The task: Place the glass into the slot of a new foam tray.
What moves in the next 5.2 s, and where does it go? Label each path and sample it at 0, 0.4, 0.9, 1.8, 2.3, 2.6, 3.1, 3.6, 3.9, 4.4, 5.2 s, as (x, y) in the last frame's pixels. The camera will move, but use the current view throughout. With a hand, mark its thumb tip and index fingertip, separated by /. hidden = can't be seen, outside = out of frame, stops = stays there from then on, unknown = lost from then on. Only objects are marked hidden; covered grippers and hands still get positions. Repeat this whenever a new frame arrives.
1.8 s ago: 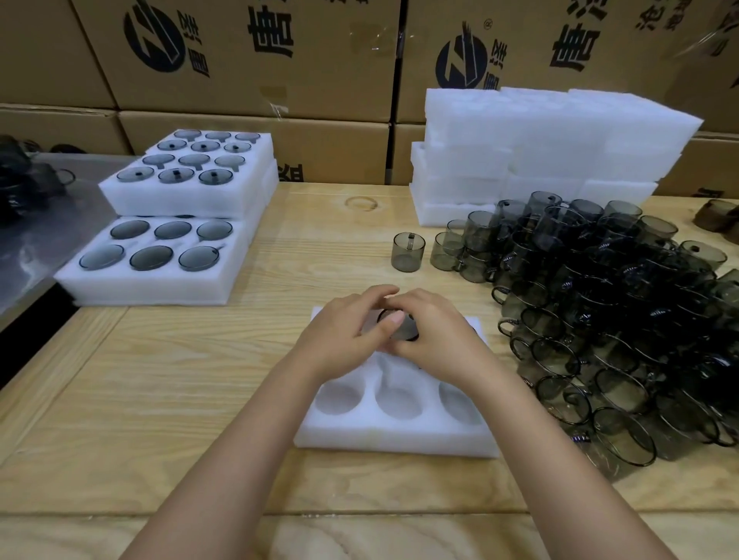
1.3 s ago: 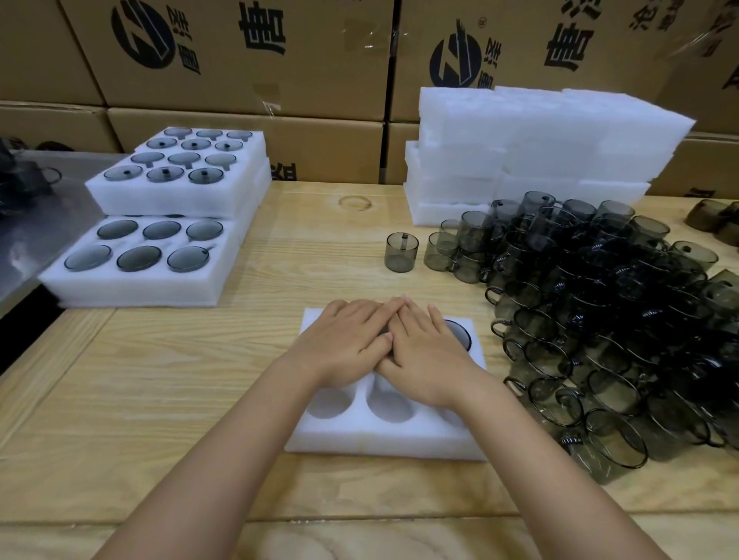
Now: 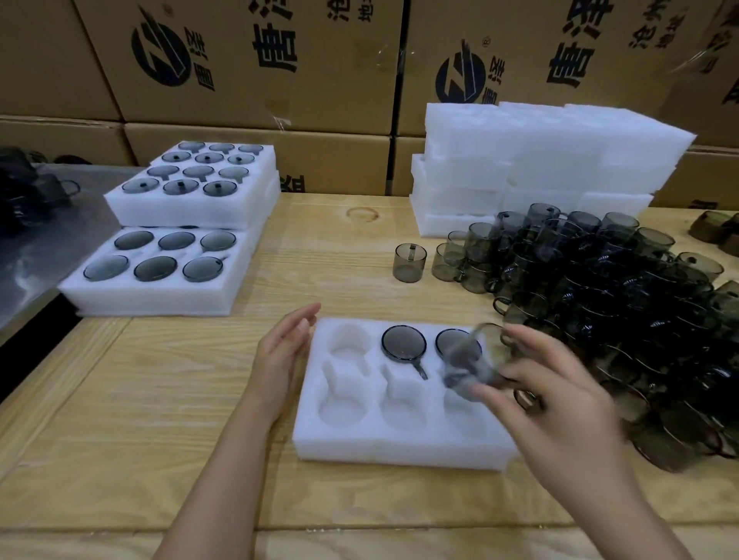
white foam tray: (404, 389) (404, 389) (404, 389) (404, 389) (404, 389) (404, 389) (408, 389) (410, 388) (410, 389) (403, 381) (395, 369)
smoky glass cup: (479, 360) (333, 310) (332, 320) (352, 336) (353, 330) (354, 326) (356, 320) stops
smoky glass cup: hidden hidden hidden hidden hidden hidden hidden (541, 233) (532, 233) (474, 348) (451, 338)
left hand: (310, 322)/(324, 307) (341, 341)/(347, 308) (363, 356)/(336, 304) (373, 283)/(384, 265) (375, 317)/(392, 299) (376, 316)/(380, 295) (329, 326)/(335, 308) (330, 325)/(337, 310) (336, 335)/(336, 311) (324, 334)/(331, 306) (462, 371)/(453, 313)
right hand: (465, 378)/(486, 391) (329, 331)/(333, 327) (322, 301)/(337, 269) (342, 328)/(331, 323) (336, 349)/(323, 301) (337, 346)/(328, 300) (457, 258)/(460, 244) (554, 240)/(575, 239) (535, 234)/(544, 232) (489, 365)/(498, 368) (442, 351)/(452, 292)

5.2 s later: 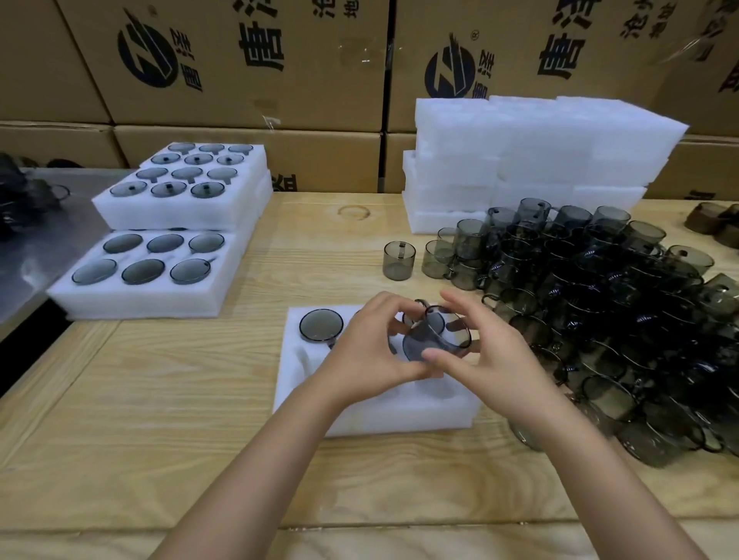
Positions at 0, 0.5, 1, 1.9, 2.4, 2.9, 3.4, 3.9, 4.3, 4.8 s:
smoky glass cup: (432, 337) (440, 365) (439, 378) stops
smoky glass cup: hidden hidden hidden hidden (652, 274) (646, 250) (423, 306) (378, 351) (388, 363) (379, 369)
left hand: (443, 371)/(433, 312) (428, 351)/(429, 307) (486, 333)/(490, 312) (394, 307)/(395, 281) (274, 327)/(285, 321) (281, 319)/(294, 320) (378, 341)/(365, 270) (385, 385)/(384, 287) (373, 393)/(379, 309) (376, 317)/(401, 292)
right hand: (422, 351)/(434, 291) (426, 375)/(414, 323) (409, 347)/(398, 310) (446, 308)/(452, 273) (627, 271)/(631, 275) (638, 254)/(642, 258) (421, 310)/(427, 320) (370, 357)/(360, 312) (363, 373)/(380, 327) (348, 352)/(363, 325)

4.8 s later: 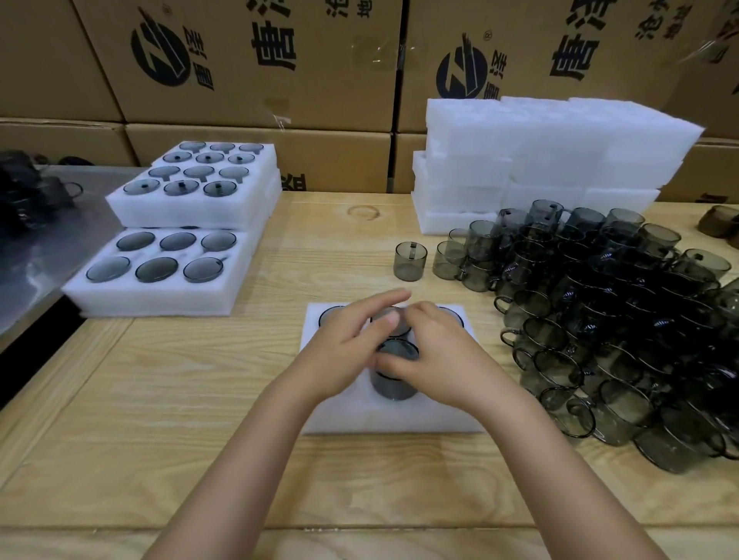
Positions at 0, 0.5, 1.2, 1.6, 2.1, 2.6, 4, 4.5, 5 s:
smoky glass cup: hidden hidden hidden (620, 259) (570, 233) (343, 314) (337, 356) hidden hidden
left hand: (394, 317)/(418, 293) (418, 339)/(436, 321) (296, 334)/(301, 315) (301, 336)/(305, 317) (302, 335)/(305, 318) (342, 352)/(327, 299) (297, 320)/(311, 298) (392, 341)/(404, 319) (378, 345)/(397, 321)
right hand: (366, 352)/(378, 325) (353, 370)/(346, 313) (481, 272)/(482, 252) (620, 263)/(626, 244) (580, 241)/(580, 236) (329, 322)/(332, 320) (296, 363)/(334, 324) (312, 356)/(297, 309) (321, 376)/(310, 324)

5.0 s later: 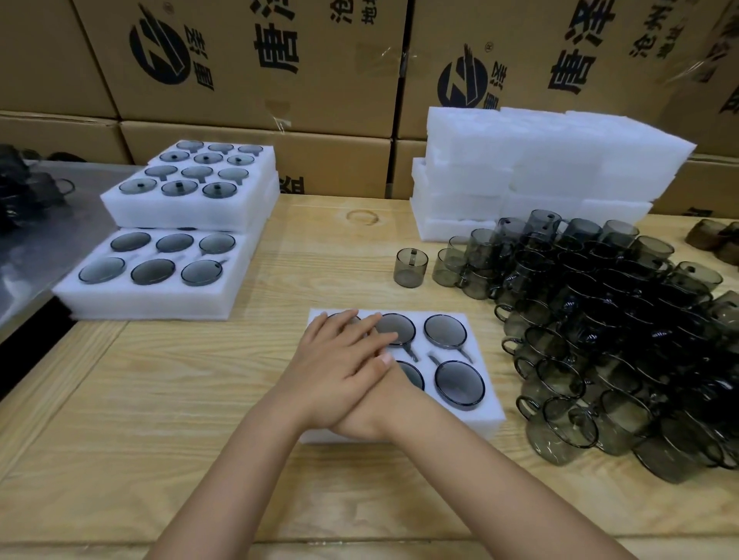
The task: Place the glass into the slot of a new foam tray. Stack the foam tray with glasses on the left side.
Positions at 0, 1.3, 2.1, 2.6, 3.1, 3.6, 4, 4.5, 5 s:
white foam tray: (398, 375) (376, 342) (239, 266) (127, 241) (142, 236) stops
white foam tray: (471, 135) (471, 135) (471, 135) (471, 135) (471, 135) (471, 135) (471, 135) (468, 132) (471, 107)
left hand: (386, 354)/(401, 329) (284, 338)/(298, 331) (227, 273)/(218, 275) (134, 227)/(115, 241) (138, 225)/(120, 260) (224, 268)/(143, 222) (332, 328)/(315, 298) (337, 319)/(321, 296) (338, 322)/(320, 295)
right hand: (324, 384)/(313, 330) (452, 368)/(456, 347) (347, 351)/(344, 330) (342, 359)/(329, 346) (336, 362)/(326, 349) (332, 362)/(323, 351) (340, 358)/(329, 354) (428, 150)/(450, 122) (461, 139)/(466, 119)

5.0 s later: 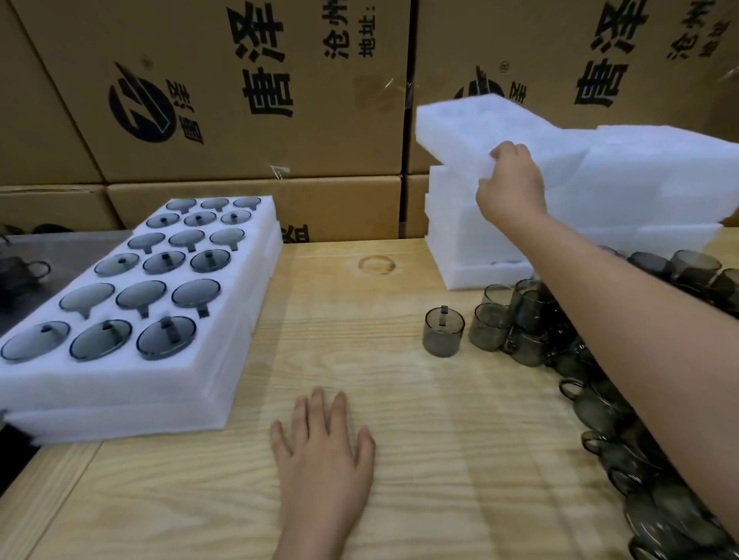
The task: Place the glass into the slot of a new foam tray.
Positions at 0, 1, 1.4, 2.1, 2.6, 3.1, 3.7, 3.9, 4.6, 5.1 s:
white foam tray: (499, 139) outside outside (464, 557) (464, 557) (464, 557) (464, 557) (464, 557) (473, 559) outside
smoky glass cup: outside outside outside (650, 552) (406, 511) (384, 548) outside outside outside outside
left hand: (362, 420)/(337, 382) (360, 538)/(338, 439) (353, 528)/(331, 436) (376, 485)/(370, 420) (372, 445)/(386, 391) (404, 531)/(370, 448) (400, 453)/(395, 391) (403, 438)/(408, 402) (371, 469)/(362, 425) (333, 433)/(332, 406)
right hand: (492, 177)/(495, 153) outside outside (591, 553)/outside (411, 457)/(417, 401) (385, 445)/(369, 420) (337, 487)/(318, 416) (343, 495)/(325, 423) (673, 396)/(726, 380) (704, 415)/(717, 410)

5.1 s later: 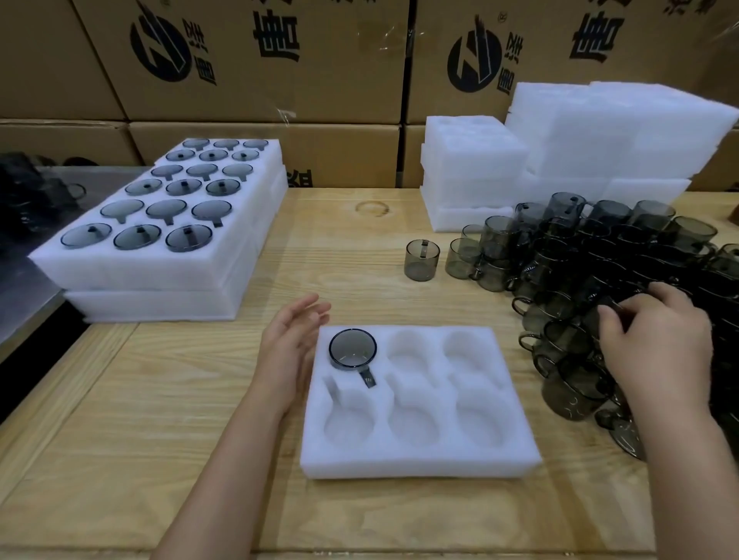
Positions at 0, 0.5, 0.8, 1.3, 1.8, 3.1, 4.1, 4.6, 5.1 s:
smoky glass cup: (624, 321) (407, 331) (412, 342) (415, 346) hidden (417, 362) stops
smoky glass cup: hidden hidden hidden hidden hidden (600, 293) (459, 322) (473, 341) (471, 348)
left hand: (319, 317)/(320, 298) (418, 349)/(414, 289) (425, 367)/(420, 318) (411, 326)/(420, 294) (432, 319)/(441, 297) (340, 335)/(344, 325) (465, 335)/(458, 279) (481, 361)/(475, 304) (467, 311)/(466, 268)
right hand: (607, 309)/(622, 309) (406, 336)/(412, 341) (414, 350)/(416, 356) (405, 340)/(403, 326) (383, 351)/(375, 300) (573, 283)/(611, 279) (459, 324)/(467, 327) (463, 341)/(478, 331) (449, 333)/(441, 298)

